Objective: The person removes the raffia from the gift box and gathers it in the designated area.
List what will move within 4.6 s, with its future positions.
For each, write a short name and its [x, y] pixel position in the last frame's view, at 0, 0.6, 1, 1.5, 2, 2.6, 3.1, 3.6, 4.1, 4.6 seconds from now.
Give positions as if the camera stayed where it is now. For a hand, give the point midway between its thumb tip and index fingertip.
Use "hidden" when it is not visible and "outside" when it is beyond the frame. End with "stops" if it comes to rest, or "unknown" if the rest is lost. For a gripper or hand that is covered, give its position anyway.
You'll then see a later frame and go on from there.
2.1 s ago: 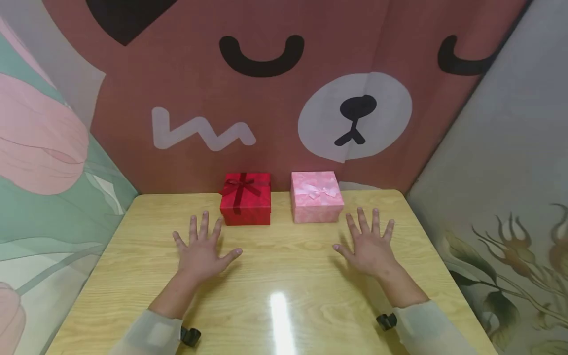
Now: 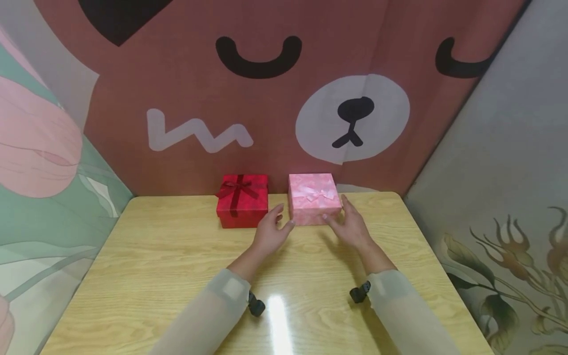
pink gift box base: [314, 216] [314, 215] [314, 216] [314, 217] [311, 220] [308, 225] [306, 233] [303, 240] [301, 247] [299, 255]
pink gift box lid with bow: [314, 192] [314, 193] [314, 192] [314, 193] [311, 196] [309, 200] [306, 206] [303, 213] [301, 220] [299, 225]
left hand: [291, 212] [297, 204] [298, 203] [298, 203] [295, 206] [290, 212] [287, 218] [284, 226] [282, 233] [280, 240]
right hand: [337, 205] [335, 202] [335, 201] [335, 201] [333, 205] [330, 210] [327, 217] [325, 224] [325, 232] [323, 238]

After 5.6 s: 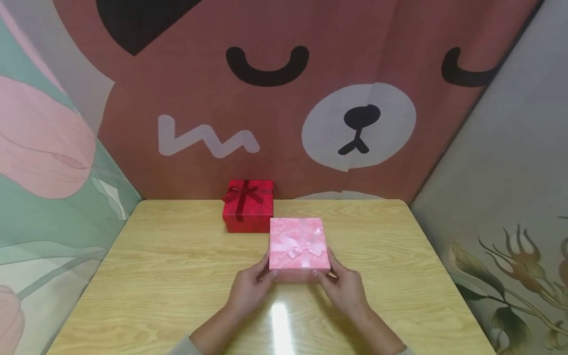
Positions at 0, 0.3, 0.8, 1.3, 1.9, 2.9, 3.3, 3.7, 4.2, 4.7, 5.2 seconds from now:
pink gift box base: [298, 275] [293, 276] [289, 276] [287, 251] stops
pink gift box lid with bow: [298, 245] [293, 245] [289, 245] [289, 242] [286, 235] [267, 229] [256, 229] [242, 233] [225, 229] [217, 239] [203, 244]
left hand: [276, 261] [271, 262] [267, 262] [266, 259] [263, 253] [242, 246] [230, 244] [218, 245] [198, 245] [187, 248] [172, 254]
right hand: [323, 260] [318, 261] [315, 260] [315, 257] [312, 250] [293, 246] [284, 245] [274, 245] [257, 245] [246, 250] [227, 262]

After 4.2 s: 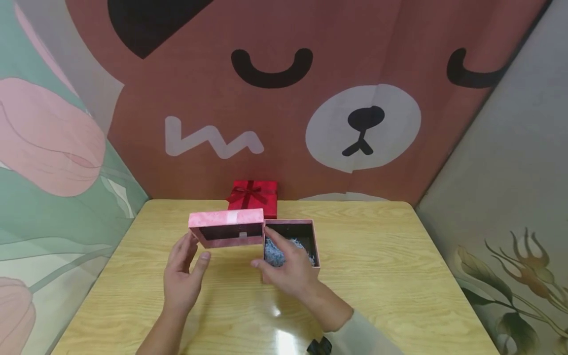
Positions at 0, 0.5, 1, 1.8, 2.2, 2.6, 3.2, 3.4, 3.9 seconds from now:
pink gift box lid with bow: [228, 228] [220, 238] [207, 243] [194, 244] [195, 244] [193, 246] [197, 245] stops
left hand: [202, 243] [191, 246] [177, 252] [172, 259] [175, 255] [174, 257] [180, 254] stops
right hand: [260, 245] [248, 249] [230, 260] [220, 256] [218, 256] [216, 257] [219, 253] stops

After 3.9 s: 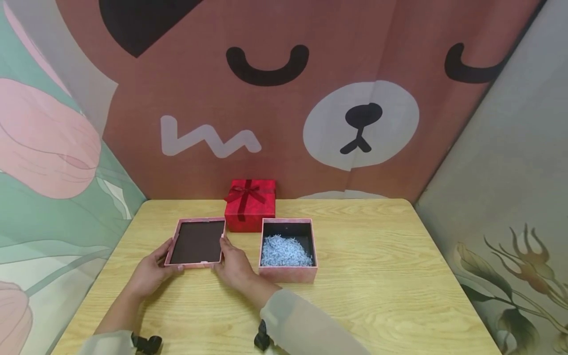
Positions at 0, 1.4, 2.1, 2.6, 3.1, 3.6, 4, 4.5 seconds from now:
bunch of light blue raffia: [285, 252] [285, 252] [285, 252] [285, 252] [285, 252] [285, 252] [266, 255] [266, 256]
left hand: [180, 253] [180, 236] [219, 238] [249, 246] [268, 251] [273, 251] stops
right hand: [219, 251] [237, 229] [268, 224] [279, 231] [279, 242] [275, 247] [272, 249] [267, 252]

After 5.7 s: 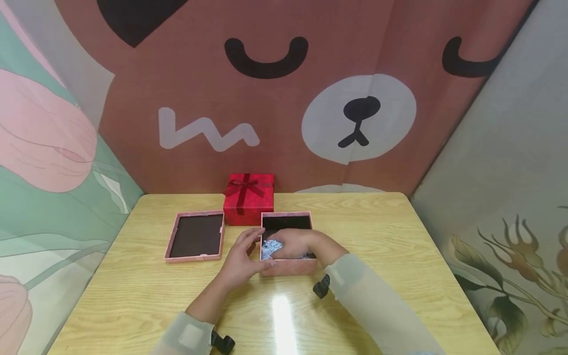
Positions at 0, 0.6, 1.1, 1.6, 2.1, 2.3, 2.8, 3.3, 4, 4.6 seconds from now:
bunch of light blue raffia: [273, 248] [286, 245] [297, 238] [317, 233] [338, 232] [344, 233] [352, 235] [348, 235] stops
right hand: [270, 256] [275, 241] [287, 228] [309, 220] [334, 217] [341, 218] [352, 220] [351, 226] [351, 223] [348, 220]

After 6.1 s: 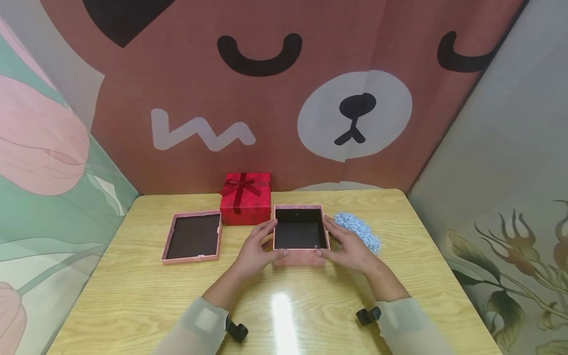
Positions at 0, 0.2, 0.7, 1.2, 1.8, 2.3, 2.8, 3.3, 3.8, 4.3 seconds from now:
pink gift box base: [300, 235] [301, 231] [302, 221] [303, 212] [301, 202] [301, 199] stops
left hand: [285, 236] [286, 231] [288, 220] [288, 213] [287, 203] [287, 198] [287, 198] [289, 201] [285, 207] [274, 205]
right hand: [321, 235] [321, 231] [323, 218] [322, 210] [323, 202] [323, 199] [324, 201] [328, 201] [328, 198] [314, 199]

